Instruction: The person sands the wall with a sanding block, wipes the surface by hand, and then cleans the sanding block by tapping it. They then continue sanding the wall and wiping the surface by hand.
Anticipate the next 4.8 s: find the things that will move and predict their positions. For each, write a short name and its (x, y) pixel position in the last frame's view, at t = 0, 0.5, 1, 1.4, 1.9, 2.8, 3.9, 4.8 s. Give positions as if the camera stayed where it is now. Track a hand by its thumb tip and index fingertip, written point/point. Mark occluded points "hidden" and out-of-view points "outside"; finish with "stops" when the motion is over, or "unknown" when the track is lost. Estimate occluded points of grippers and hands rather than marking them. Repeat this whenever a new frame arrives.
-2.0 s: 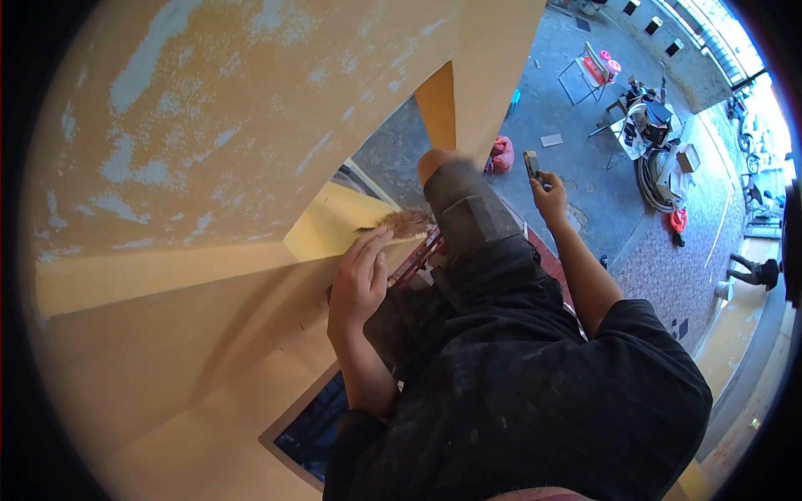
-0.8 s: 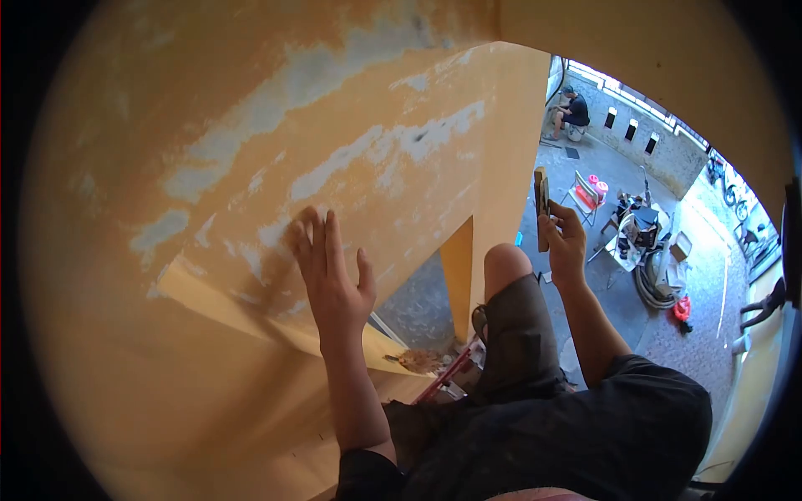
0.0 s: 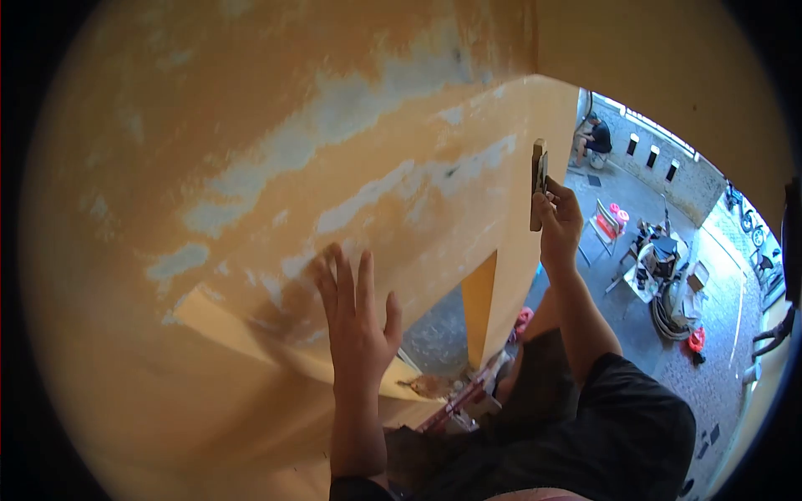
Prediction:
wooden sanding block with dark sandpaper: (539, 183) (516, 133) (525, 111) (523, 128) (526, 122) stops
left hand: (388, 296)/(365, 250) (473, 176)/(483, 160) (491, 130)/(500, 120) (517, 114)/(522, 105) (508, 116)/(510, 111) (506, 117)/(509, 111) (509, 122)/(519, 107) (502, 208)/(505, 186)
right hand: (538, 198)/(540, 184) (506, 146)/(518, 132) (520, 125)/(531, 112) (517, 140)/(526, 125) (521, 135)/(531, 121) (513, 137)/(525, 121) (517, 136)/(528, 118) (520, 151)/(529, 125)

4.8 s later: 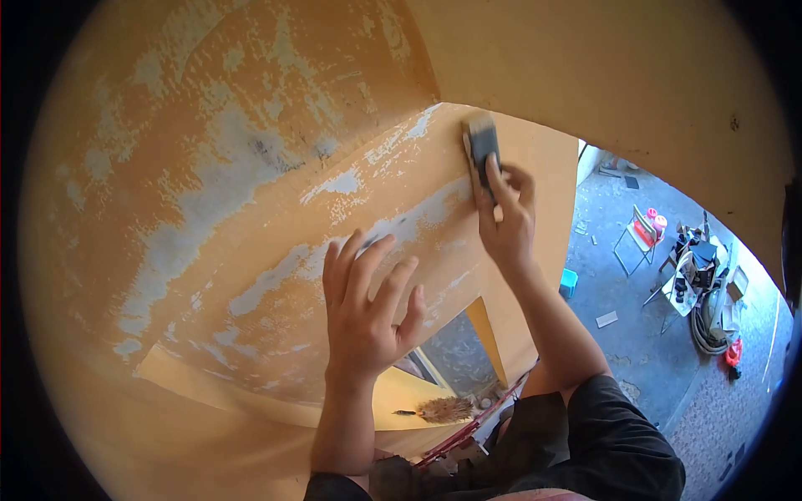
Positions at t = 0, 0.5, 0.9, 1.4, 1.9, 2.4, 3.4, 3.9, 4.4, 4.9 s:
wooden sanding block with dark sandpaper: (482, 153) (484, 152) (485, 165) (486, 164) (509, 241) (517, 281) (520, 296) (513, 290) (510, 294) (532, 276)
left hand: (416, 291)/(416, 266) (384, 358)/(346, 313) unknown
right hand: (480, 193)/(488, 160) (483, 189)/(489, 158) (481, 197)/(488, 166) (477, 196)/(487, 168) (505, 269)/(516, 241) (520, 301)/(521, 277) (525, 316)/(515, 297) (525, 306)/(512, 288) (522, 309)/(510, 290) (537, 295)/(536, 272)

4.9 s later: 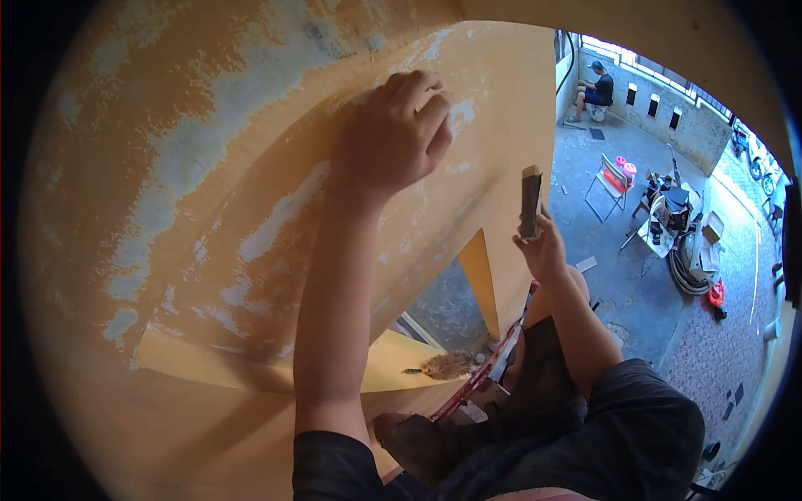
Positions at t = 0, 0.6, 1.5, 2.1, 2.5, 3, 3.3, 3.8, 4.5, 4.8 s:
wooden sanding block with dark sandpaper: (530, 202) (483, 83) (484, 69) (478, 79) (487, 127) (496, 255) (457, 310) (431, 338) stops
left hand: (440, 117)/(442, 102) (440, 109)/(431, 77) (432, 104)/(427, 79) (429, 106)/(430, 78) (435, 109)/(436, 84) (447, 154)/(450, 143) (448, 320)/(451, 310) (433, 346)/(429, 338) (446, 345)/(432, 339) (440, 347)/(432, 339)
right hand: (538, 218)/(532, 199) (476, 117)/(486, 88) (479, 99)/(486, 73) (472, 108)/(481, 80) (486, 157)/(494, 128) (494, 277)/(497, 251) (467, 330)/(462, 309) (447, 354)/(439, 334) stops

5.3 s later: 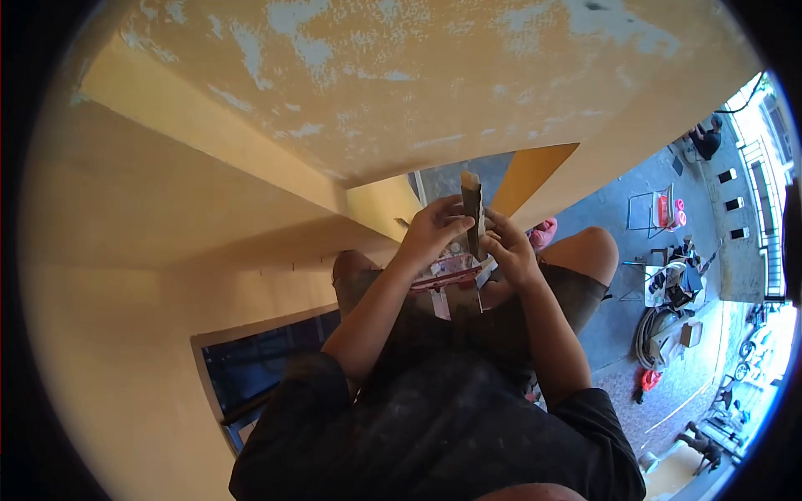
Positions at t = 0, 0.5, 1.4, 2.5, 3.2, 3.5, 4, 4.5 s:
wooden sanding block with dark sandpaper: (472, 214) (472, 222) (475, 218) (619, 174) (696, 65) (675, 66) (695, 44) (679, 59)
left hand: (471, 221)/(465, 200) (478, 233)/(468, 203) (479, 236)/(475, 212) (559, 199)/(571, 164) (624, 73)/outside (620, 67)/outside (582, 99)/(570, 9) unknown
right hand: (481, 240)/(479, 209) (479, 245)/(477, 213) (479, 253)/(483, 215) (611, 202)/(621, 172) (679, 87)/(704, 75) (658, 83)/(680, 71) (678, 63)/(702, 53) (666, 77)/(688, 62)

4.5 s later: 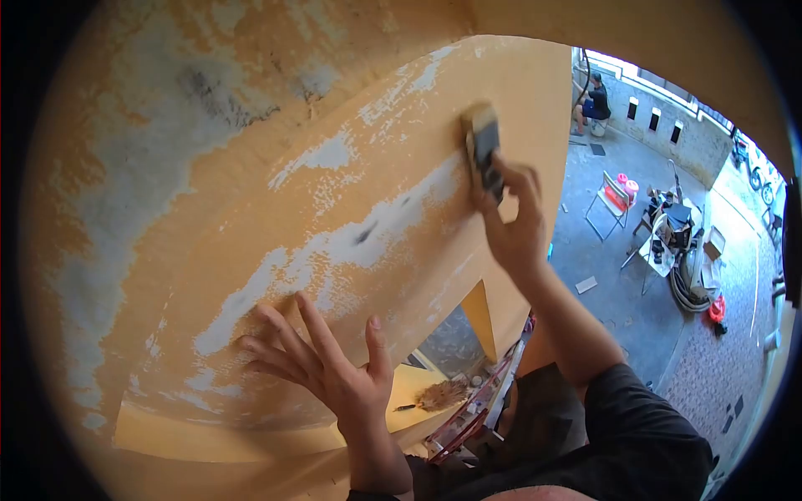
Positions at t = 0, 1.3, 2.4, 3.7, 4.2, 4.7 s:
wooden sanding block with dark sandpaper: (485, 153) (493, 94) (496, 93) (483, 123) (489, 118) (491, 93)
right hand: (487, 185)/(494, 147) (491, 137)/(501, 98) (490, 134)/(502, 96) (486, 157)/(492, 116) (479, 155)/(491, 115) (484, 136)/(497, 97)

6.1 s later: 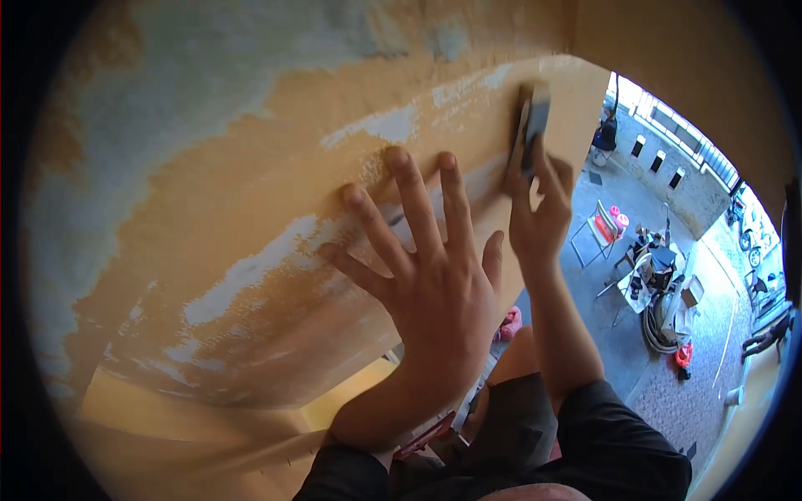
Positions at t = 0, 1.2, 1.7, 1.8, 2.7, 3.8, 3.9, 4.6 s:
wooden sanding block with dark sandpaper: (531, 132) (533, 129) (534, 131) (537, 117) (544, 104) (535, 227) (525, 245) (522, 270)
left hand: (491, 243)/(448, 157) (477, 268)/(445, 183) (478, 270)/(446, 186) unknown
right hand: (516, 172)/(533, 137) (517, 164)/(536, 129) (516, 168)/(538, 136) (522, 151)/(545, 119) (529, 130)/(550, 92) (525, 253)/(542, 226) (519, 272)/(536, 248) (516, 289)/(529, 269)

